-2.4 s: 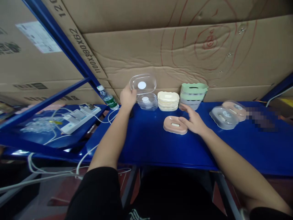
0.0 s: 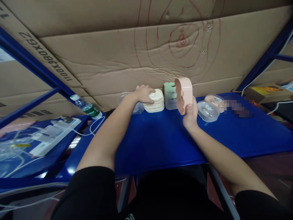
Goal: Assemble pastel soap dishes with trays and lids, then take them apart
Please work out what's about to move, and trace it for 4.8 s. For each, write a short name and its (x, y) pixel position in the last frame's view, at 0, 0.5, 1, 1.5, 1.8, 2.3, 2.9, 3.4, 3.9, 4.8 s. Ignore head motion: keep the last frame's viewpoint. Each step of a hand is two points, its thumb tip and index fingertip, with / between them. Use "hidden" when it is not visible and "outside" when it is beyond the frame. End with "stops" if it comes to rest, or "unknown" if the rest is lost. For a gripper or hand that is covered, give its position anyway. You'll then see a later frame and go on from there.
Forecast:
pink soap dish shell: (184, 95) (181, 95) (177, 91) (180, 81) (183, 81) (175, 81) stops
clear plastic lid: (208, 109) (208, 109) (208, 109) (199, 106) (179, 115) (172, 117) (163, 120) (164, 111) (123, 94) (129, 99)
gray soap dish shell: (208, 112) (208, 112) (208, 112) (201, 112) (181, 120) (174, 122) (167, 124) (165, 127) stops
left hand: (153, 102)/(156, 92) (158, 101)/(156, 92) (177, 102)/(173, 98) (174, 84)/(177, 82) (178, 85)/(183, 76) (170, 129)/(165, 109) (166, 133)/(163, 111) (167, 126)/(164, 111) (126, 103)/(129, 100) (126, 107)/(122, 99)
right hand: (177, 105)/(179, 92) (184, 104)/(180, 94) (165, 112)/(187, 87) (189, 110)/(196, 106) (179, 125)/(173, 108) (173, 127)/(167, 109) (167, 129)/(161, 109) (162, 124)/(169, 95) (164, 117)/(175, 90) (163, 119)/(164, 99)

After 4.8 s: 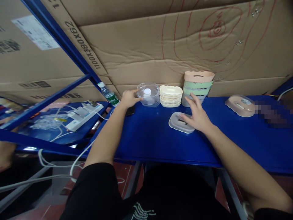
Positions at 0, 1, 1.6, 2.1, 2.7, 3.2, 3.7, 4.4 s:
gray soap dish shell: (181, 123) (181, 123) (179, 122) (182, 115) (228, 85) (225, 86) (225, 86) (217, 62)
cream soap tray: hidden hidden hidden (180, 127) (168, 86) (173, 88) (175, 88) (172, 87)
left hand: (143, 99)/(140, 91) (155, 95)/(156, 96) (163, 107)/(162, 101) (177, 130)/(176, 110) (164, 95)/(160, 94) (167, 91)/(166, 90) (173, 92)/(171, 87) (200, 82)/(206, 78)
right hand: (180, 115)/(185, 95) (179, 117)/(183, 97) (180, 134)/(176, 112) (182, 124)/(181, 104) (223, 95)/(231, 76) (220, 93)/(232, 76) (217, 94)/(214, 80) (230, 88)/(248, 76)

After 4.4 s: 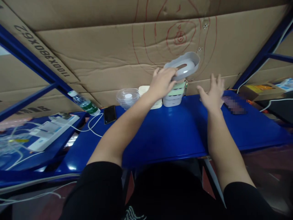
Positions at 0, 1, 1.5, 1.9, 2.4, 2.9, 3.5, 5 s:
gray soap dish shell: (182, 66) (176, 73) (176, 74) (172, 74) stops
clear plastic lid: hidden (202, 98) (200, 97) (192, 100) (170, 116) (168, 103) (158, 109) (122, 91)
pink soap dish shell: hidden (201, 101) (199, 101) (190, 103) (169, 120) (160, 119) (158, 125) (156, 121)
left hand: (173, 84)/(177, 80) (169, 76)/(171, 73) (173, 77)/(173, 69) (180, 95)/(181, 91) (169, 129)/(164, 108) (159, 124)/(154, 108) (155, 121)/(154, 111) (144, 118)/(141, 107)
right hand: (197, 87)/(210, 76) (195, 104)/(206, 95) (195, 104)/(204, 95) (190, 110)/(194, 96) (176, 127)/(166, 111) (169, 113)/(163, 102) (164, 104)/(169, 109) (158, 129)/(154, 117)

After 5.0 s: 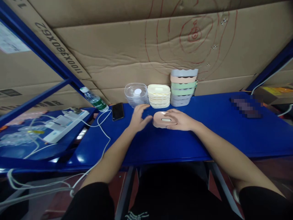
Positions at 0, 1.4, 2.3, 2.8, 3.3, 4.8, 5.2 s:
pink soap dish shell: (164, 120) (190, 92) (195, 73) (193, 58) (191, 64) (185, 64) (185, 64)
left hand: (152, 116)/(150, 105) (162, 92)/(168, 80) (189, 84)/(184, 86) (187, 65)/(188, 64) (191, 70)/(190, 59) (157, 126)/(156, 117) (157, 126)/(156, 117)
right hand: (166, 128)/(162, 116) (195, 96)/(189, 88) (174, 107)/(208, 82) (172, 109)/(197, 86) (175, 107)/(190, 86) (170, 118)/(168, 115) (170, 118)/(168, 116)

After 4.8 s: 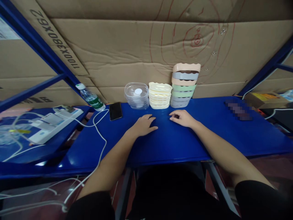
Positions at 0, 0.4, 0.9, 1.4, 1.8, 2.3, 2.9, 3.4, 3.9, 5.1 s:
pink soap dish shell: (187, 67) (187, 67) (187, 67) (187, 67) (187, 67) (187, 67) (184, 67) (186, 53) (169, 125) (165, 129)
cream soap tray: (160, 87) (160, 87) (160, 87) (161, 84) (161, 98) (166, 126) (167, 129) (167, 129) (167, 129) hidden
left hand: (157, 127)/(155, 118) (157, 127)/(155, 118) (157, 104)/(157, 99) (158, 89)/(159, 87) (156, 102)/(155, 99) (161, 120)/(162, 119) (162, 123)/(163, 122) (163, 123)/(163, 118) (167, 137)/(166, 110) (157, 117)/(156, 107)
right hand: (170, 119)/(168, 116) (170, 119)/(168, 116) (170, 119)/(168, 117) (170, 120)/(168, 117) (174, 111)/(176, 98) (172, 120)/(176, 121) (189, 69)/(192, 62) (192, 61)/(193, 50) (167, 117)/(167, 120) (166, 120)/(164, 120)

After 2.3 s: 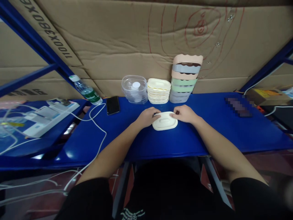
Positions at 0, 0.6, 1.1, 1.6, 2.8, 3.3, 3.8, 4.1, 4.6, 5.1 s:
clear plastic lid: (134, 84) (134, 84) (134, 84) (134, 84) (134, 84) (135, 84) (134, 74) (164, 98) (165, 108) (164, 119)
pink soap dish shell: (188, 60) (185, 59) (188, 42) (167, 120) (163, 124) stops
left hand: (160, 115)/(161, 114) (160, 118)/(162, 117) (161, 118)/(161, 113) (165, 132)/(165, 105) (156, 112)/(154, 101) (140, 92)/(141, 92) (141, 85)/(138, 85) (162, 109)/(155, 110) (160, 118)/(154, 116) (155, 131)/(161, 111)
right hand: (170, 115)/(175, 116) (191, 61)/(194, 54) (194, 51)/(196, 39) (165, 112)/(165, 116) (165, 115)/(162, 115) (164, 117)/(162, 114) (164, 114)/(163, 102) (163, 116)/(173, 89) (166, 121)/(167, 94) (168, 130)/(159, 111)

